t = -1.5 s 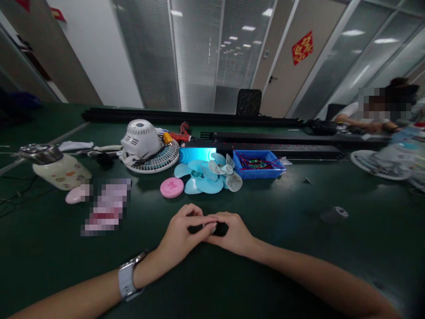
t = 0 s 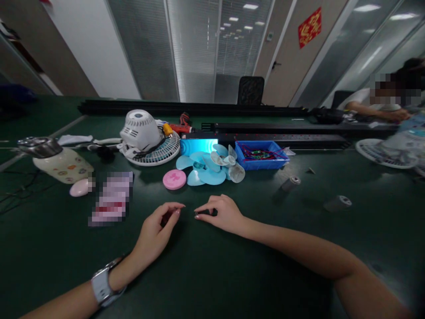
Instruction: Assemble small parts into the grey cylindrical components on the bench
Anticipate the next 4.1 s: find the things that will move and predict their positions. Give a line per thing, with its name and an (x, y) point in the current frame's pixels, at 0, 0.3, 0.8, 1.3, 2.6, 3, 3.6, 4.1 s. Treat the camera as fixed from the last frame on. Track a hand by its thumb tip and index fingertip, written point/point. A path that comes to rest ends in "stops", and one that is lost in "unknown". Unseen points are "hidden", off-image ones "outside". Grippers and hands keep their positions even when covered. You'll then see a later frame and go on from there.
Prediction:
grey cylindrical component: (290, 184) (290, 184) (290, 184) (290, 184) (246, 193) (295, 179) stops
small dark metal part: (196, 215) hidden hidden hidden hidden (203, 229) stops
left hand: (180, 212)/(183, 208) (181, 212)/(184, 208) (183, 213)/(184, 210) (184, 214)/(185, 210) (197, 222)/(199, 217) (186, 209)/(188, 203) (181, 205)/(181, 201) (182, 206)/(181, 201)
right hand: (197, 220)/(194, 211) (237, 201)/(234, 197) (298, 177)/(298, 177) (296, 179)/(297, 177) (244, 200)/(243, 187) (291, 179)/(298, 175) (203, 215)/(202, 211) (303, 173)/(301, 173)

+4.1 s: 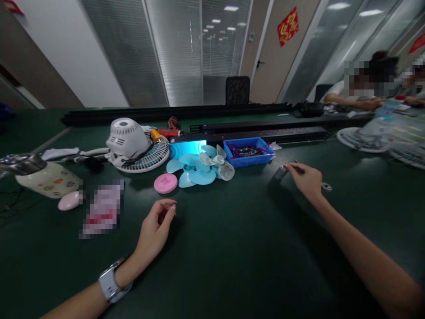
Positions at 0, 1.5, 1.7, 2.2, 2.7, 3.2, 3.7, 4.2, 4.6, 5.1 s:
grey cylindrical component: (280, 174) (204, 230) (206, 229) (256, 182) (286, 175) (286, 175) (286, 175) (286, 175) (290, 174) (206, 219)
left hand: (173, 207)/(173, 204) (200, 230)/(206, 219) (204, 226)/(208, 221) (191, 231)/(193, 217) (176, 215)/(176, 207) (176, 216)/(176, 209) (178, 216)/(177, 209) (179, 217)/(177, 210) (179, 218)/(179, 210) (203, 224)/(209, 213)
right hand: (288, 165)/(287, 165) (200, 248)/(198, 232) (200, 245)/(201, 229) (250, 190)/(251, 179) (266, 183)/(276, 168) (194, 228)/(192, 222) (296, 167)/(294, 167) (293, 168)/(292, 168) (280, 175)/(286, 173) (206, 230)/(202, 214)

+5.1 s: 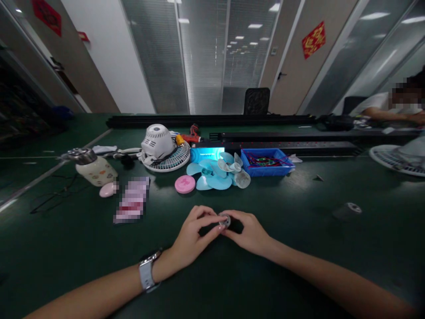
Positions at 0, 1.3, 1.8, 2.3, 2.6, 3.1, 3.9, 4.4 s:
grey cylindrical component: (224, 222) (225, 220) (225, 221) (224, 220) (290, 188) (311, 189) stops
left hand: (220, 227)/(226, 217) (204, 201)/(202, 190) (202, 223)/(208, 221) (205, 221)/(208, 215) (205, 221)/(209, 215) (205, 222)/(207, 211) (196, 210)/(195, 204) (199, 210)/(197, 204)
right hand: (221, 233)/(218, 217) (221, 233)/(220, 216) (221, 233)/(220, 216) (222, 232)/(220, 215) (280, 193)/(284, 186) (299, 190)/(317, 179) (219, 215)/(217, 212) (316, 180)/(316, 180)

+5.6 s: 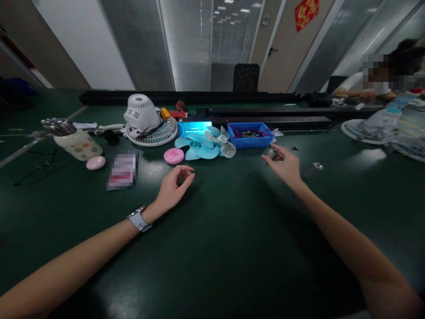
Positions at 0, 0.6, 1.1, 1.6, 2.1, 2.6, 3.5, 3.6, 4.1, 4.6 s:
grey cylindrical component: (273, 154) (212, 191) (236, 175) (286, 160) (282, 161) (282, 161) (282, 161) (282, 161) (245, 172) (207, 189)
left hand: (194, 176)/(193, 170) (211, 183)/(214, 184) (199, 190)/(200, 188) (176, 173)/(177, 168) (179, 176)/(178, 172) (178, 175)/(177, 171) (179, 176)/(178, 173) (179, 176)/(178, 173) (190, 182)/(190, 177) (205, 189)/(209, 185)
right hand: (262, 159)/(268, 146) (206, 202)/(207, 189) (231, 180)/(232, 171) (277, 159)/(286, 155) (193, 199)/(191, 190) (284, 152)/(283, 152) (287, 153)/(287, 154) (286, 155)/(287, 154) (243, 177)/(243, 165) (203, 201)/(202, 178)

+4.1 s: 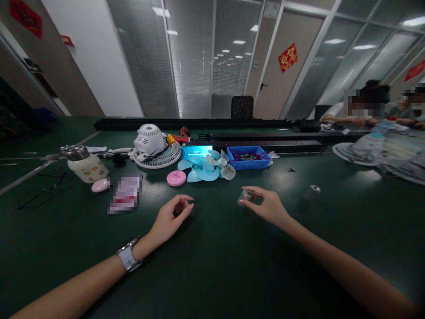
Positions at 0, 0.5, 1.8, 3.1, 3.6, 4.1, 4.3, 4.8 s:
grey cylindrical component: (246, 196) (209, 214) (285, 182) (282, 184) (282, 184) (274, 185) (227, 211) (207, 222)
left hand: (192, 207)/(192, 201) (207, 214)/(211, 210) (186, 201)/(184, 195) (185, 201)/(184, 197) (186, 202)/(184, 197) (191, 206)/(189, 199) (202, 222)/(203, 208) (208, 214)/(209, 216)
right hand: (244, 201)/(243, 189) (205, 228)/(204, 203) (276, 182)/(289, 174) (286, 175)/(285, 175) (286, 177)/(285, 177) (265, 192)/(267, 186) (225, 224)/(222, 209) (201, 236)/(202, 222)

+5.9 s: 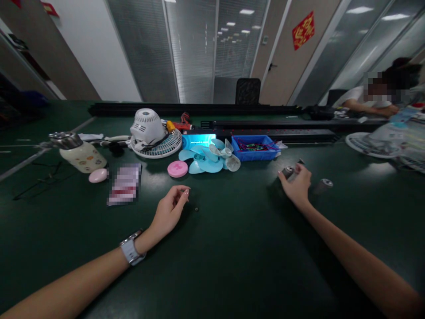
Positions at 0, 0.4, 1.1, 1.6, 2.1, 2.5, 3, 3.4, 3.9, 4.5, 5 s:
grey cylindrical component: (287, 174) (287, 174) (287, 174) (287, 174) (262, 182) (214, 215) (213, 214) (287, 171) (289, 174) stops
left hand: (188, 193)/(189, 190) (186, 193)/(186, 189) (188, 193)/(187, 189) (187, 194)/(187, 189) (193, 198)/(192, 191) (212, 217)/(216, 211) (199, 213)/(200, 206) (190, 198)/(191, 194) stops
right hand: (280, 172)/(293, 164) (201, 218)/(198, 201) (295, 166)/(292, 165) (288, 170)/(288, 166) (257, 188)/(257, 179) (207, 230)/(206, 214) (209, 229)/(206, 211) (277, 172)/(280, 171) (228, 206)/(227, 187) (287, 165)/(285, 162) (297, 167)/(294, 165)

